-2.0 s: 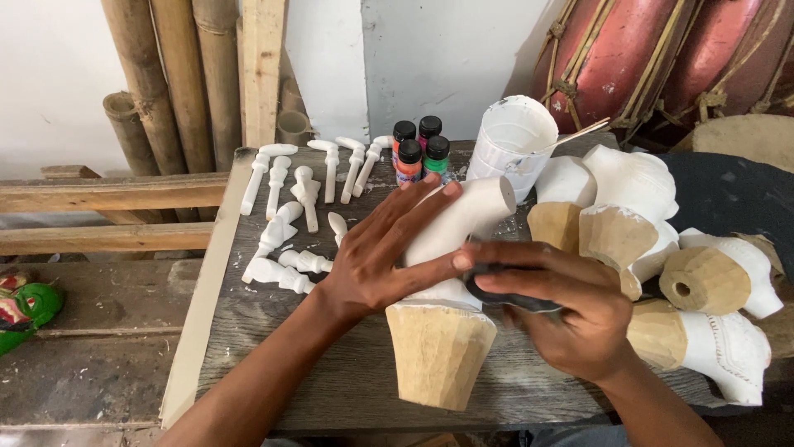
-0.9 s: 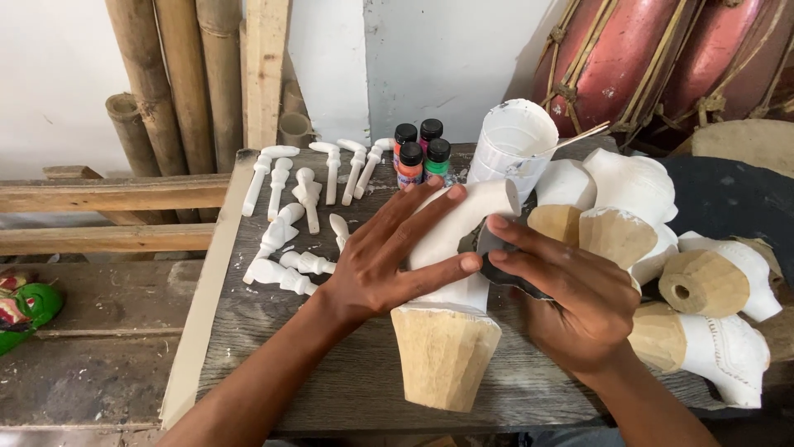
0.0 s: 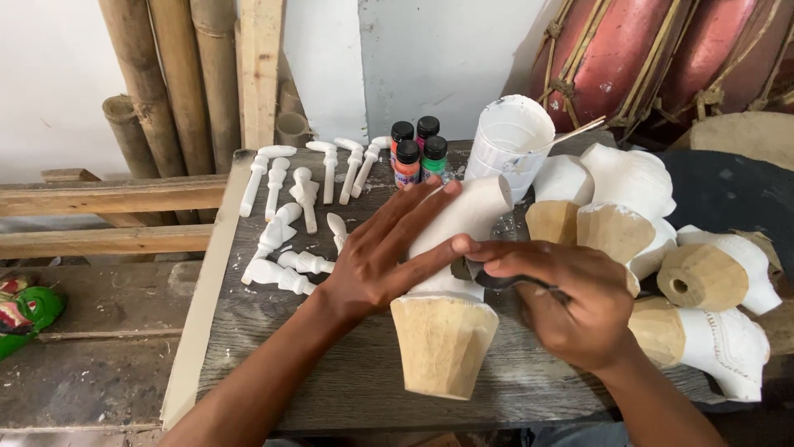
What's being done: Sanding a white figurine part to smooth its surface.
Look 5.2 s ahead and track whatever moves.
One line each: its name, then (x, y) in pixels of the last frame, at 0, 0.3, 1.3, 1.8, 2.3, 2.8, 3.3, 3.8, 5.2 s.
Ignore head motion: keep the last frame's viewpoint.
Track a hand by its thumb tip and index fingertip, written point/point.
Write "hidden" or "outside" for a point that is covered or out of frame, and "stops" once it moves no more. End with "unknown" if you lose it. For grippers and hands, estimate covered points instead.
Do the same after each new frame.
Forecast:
dark folded sandpaper: (494, 277) (494, 284) (485, 288) (533, 259) (523, 261) (527, 261) (525, 269) (500, 260) (490, 293)
left hand: (458, 243)/(460, 236) (453, 246)/(457, 233) (456, 244)/(456, 231) (446, 233)/(460, 229) (451, 240)/(461, 224) (446, 243)/(461, 221) (459, 240)/(459, 232) (445, 241)/(460, 219) (457, 262)/(468, 229)
right hand: (508, 268)/(488, 271) (511, 269)/(489, 273) (514, 273)/(489, 271) (516, 260)/(516, 250) (506, 258)/(516, 253) (528, 271)/(577, 258) (504, 283)/(537, 247) (491, 299)/(480, 240) (512, 276)/(494, 287)

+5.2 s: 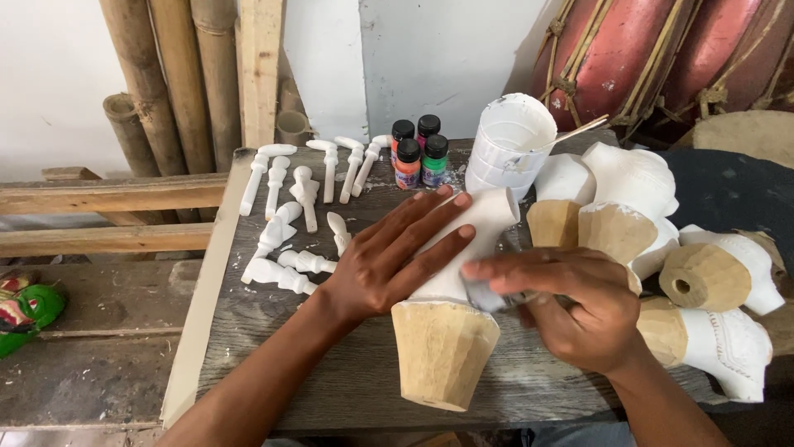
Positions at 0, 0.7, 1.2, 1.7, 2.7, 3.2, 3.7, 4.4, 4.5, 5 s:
white-painted wooden figurine torso: (447, 288) (442, 280) (449, 278) (452, 290) (451, 283) (451, 278) (454, 276) (453, 274) (453, 272) (461, 289)
dark folded sandpaper: (489, 292) (491, 273) (500, 244) (523, 248) (494, 284) (490, 287) (490, 263) (495, 235) (516, 228) (530, 242)
left hand: (457, 261)/(467, 227) (453, 250)/(461, 220) (450, 258)/(472, 223) (458, 254)/(472, 232) (450, 255)/(474, 224) (446, 250)/(472, 223) (457, 253)/(473, 221) (451, 240)/(466, 217) (446, 228)/(467, 216) (463, 262)/(487, 234)
right hand: (511, 275)/(493, 285) (514, 261)/(487, 257) (519, 257)/(496, 244) (482, 290)/(483, 289) (508, 274)/(495, 282) (516, 276)/(496, 281) (507, 262)/(486, 259) (511, 236)/(493, 230) (532, 228)/(520, 220) (511, 236)/(538, 200)

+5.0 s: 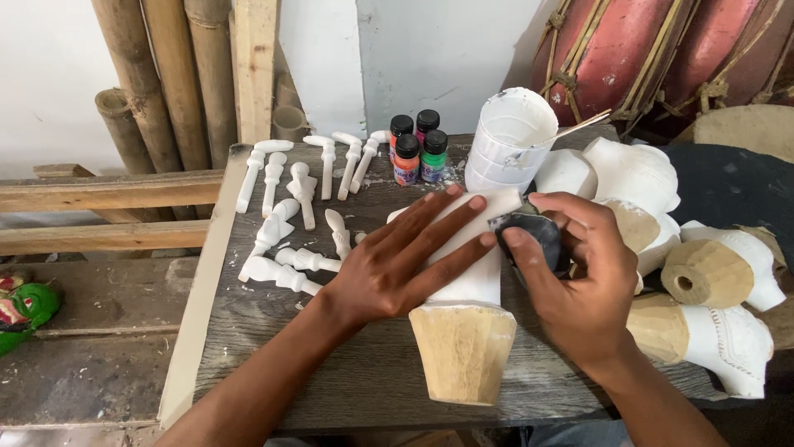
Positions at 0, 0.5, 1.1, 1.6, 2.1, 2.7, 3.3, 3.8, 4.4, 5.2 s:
dark folded sandpaper: (531, 241) (546, 242) (550, 241) (545, 237) (547, 238) (534, 246) (539, 242) (548, 241) (556, 240) (536, 247)
left hand: (463, 262)/(488, 233) (475, 268)/(498, 245) (491, 268)/(500, 256) (488, 266)/(494, 253) (489, 267)/(498, 258) (488, 269)/(502, 264) (491, 268)/(500, 264) (492, 266)/(498, 263) (489, 270)/(503, 262) (488, 272)/(502, 267)
right hand: (512, 235)/(540, 198) (515, 231)/(547, 203) (525, 222)/(564, 186) (519, 219)/(559, 178) (519, 218)/(558, 179) (506, 233)/(540, 183) (508, 230)/(552, 184) (517, 227)/(563, 179) (526, 220)/(562, 184) (506, 238)/(534, 180)

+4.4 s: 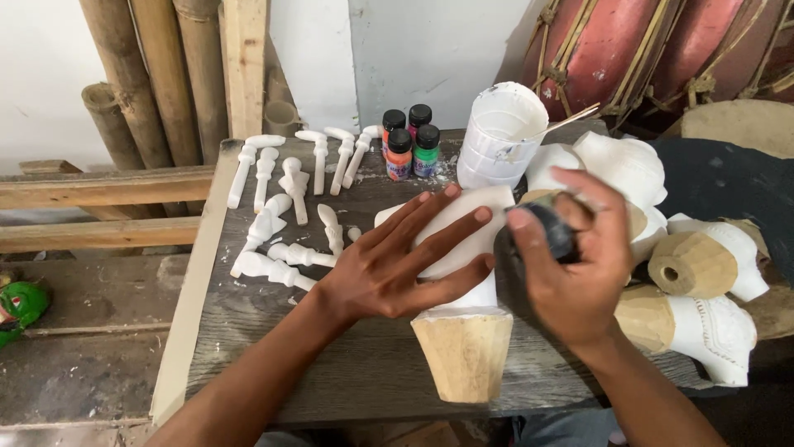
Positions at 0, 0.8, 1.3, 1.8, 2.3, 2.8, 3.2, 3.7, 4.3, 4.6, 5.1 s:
dark folded sandpaper: (545, 233) (526, 241) (527, 242) (526, 244) (527, 242) (527, 240) (529, 239) (523, 243) stops
left hand: (480, 264)/(493, 256) (478, 266)/(492, 260) (480, 266)/(493, 259) (479, 267)/(493, 263) (482, 269)/(495, 265) (478, 268)/(493, 262) (482, 263)/(494, 260) (477, 263)/(493, 260) (471, 255)/(486, 251) (467, 258)/(487, 250) (460, 249)/(485, 254)
right hand: (516, 214)/(551, 178) (496, 232)/(523, 175) (496, 234)/(533, 181) (495, 232)/(521, 176) (498, 230)/(529, 179) (498, 227)/(529, 176) (497, 226)/(523, 181) (492, 232)/(508, 191) (488, 235)/(510, 190) (489, 232)/(512, 188) (492, 229)/(512, 188)

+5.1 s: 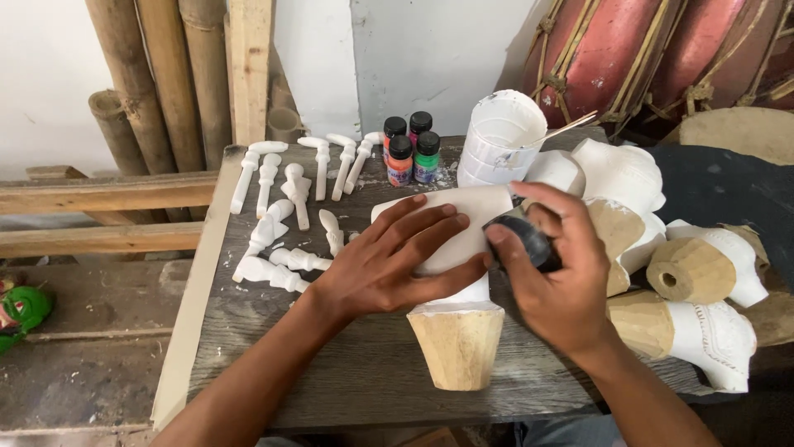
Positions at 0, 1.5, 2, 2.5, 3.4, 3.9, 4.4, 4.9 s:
white-painted wooden figurine torso: (452, 282) (454, 293) (482, 273) (466, 255) (455, 249) (453, 244) (460, 268) (447, 260)
dark folded sandpaper: (522, 242) (526, 248) (573, 263) (555, 266) (543, 263) (540, 258) (582, 236) (530, 243)
left hand: (461, 252)/(486, 257) (477, 276)/(497, 277) (454, 272)/(372, 169) (465, 266)/(463, 226) (489, 271)/(477, 215) (477, 285)/(443, 197) (459, 264)/(455, 214) (444, 244)/(434, 208)
right hand: (492, 233)/(512, 191) (499, 240)/(496, 194) (577, 256)/(570, 199) (512, 267)/(537, 209) (528, 242)/(514, 204) (531, 244)/(517, 199) (581, 214)/(578, 210) (538, 240)/(504, 224)

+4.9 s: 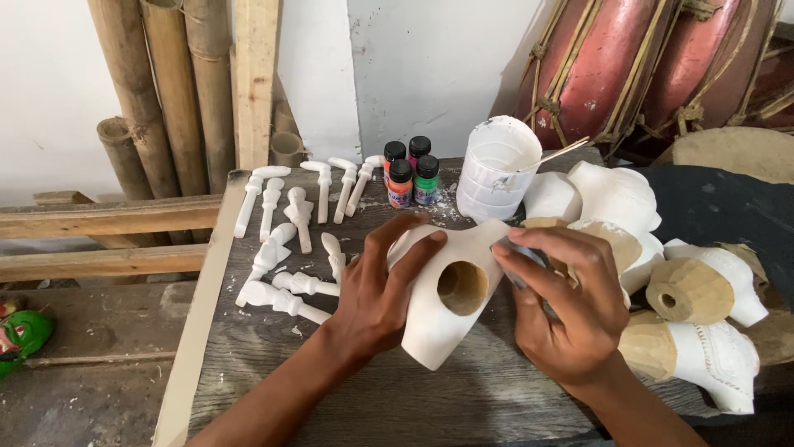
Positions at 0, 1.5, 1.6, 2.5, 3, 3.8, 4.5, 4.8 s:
dark folded sandpaper: (526, 264) (555, 269) (541, 283) (542, 279) (529, 291) (521, 301) (539, 281) (548, 267)
left hand: (443, 265)/(433, 231) (448, 272)/(449, 246) (444, 268)/(443, 244) (449, 270)/(445, 240) (440, 267)/(444, 237) (438, 262)/(437, 234) (442, 267)/(460, 247) (447, 269)/(464, 252)
right hand: (534, 262)/(501, 247) (531, 247)/(563, 274) (513, 264)/(544, 282) (518, 257)/(550, 280) (502, 273)/(531, 284) (484, 292)/(510, 294) (505, 252)/(530, 275) (528, 238)/(552, 265)

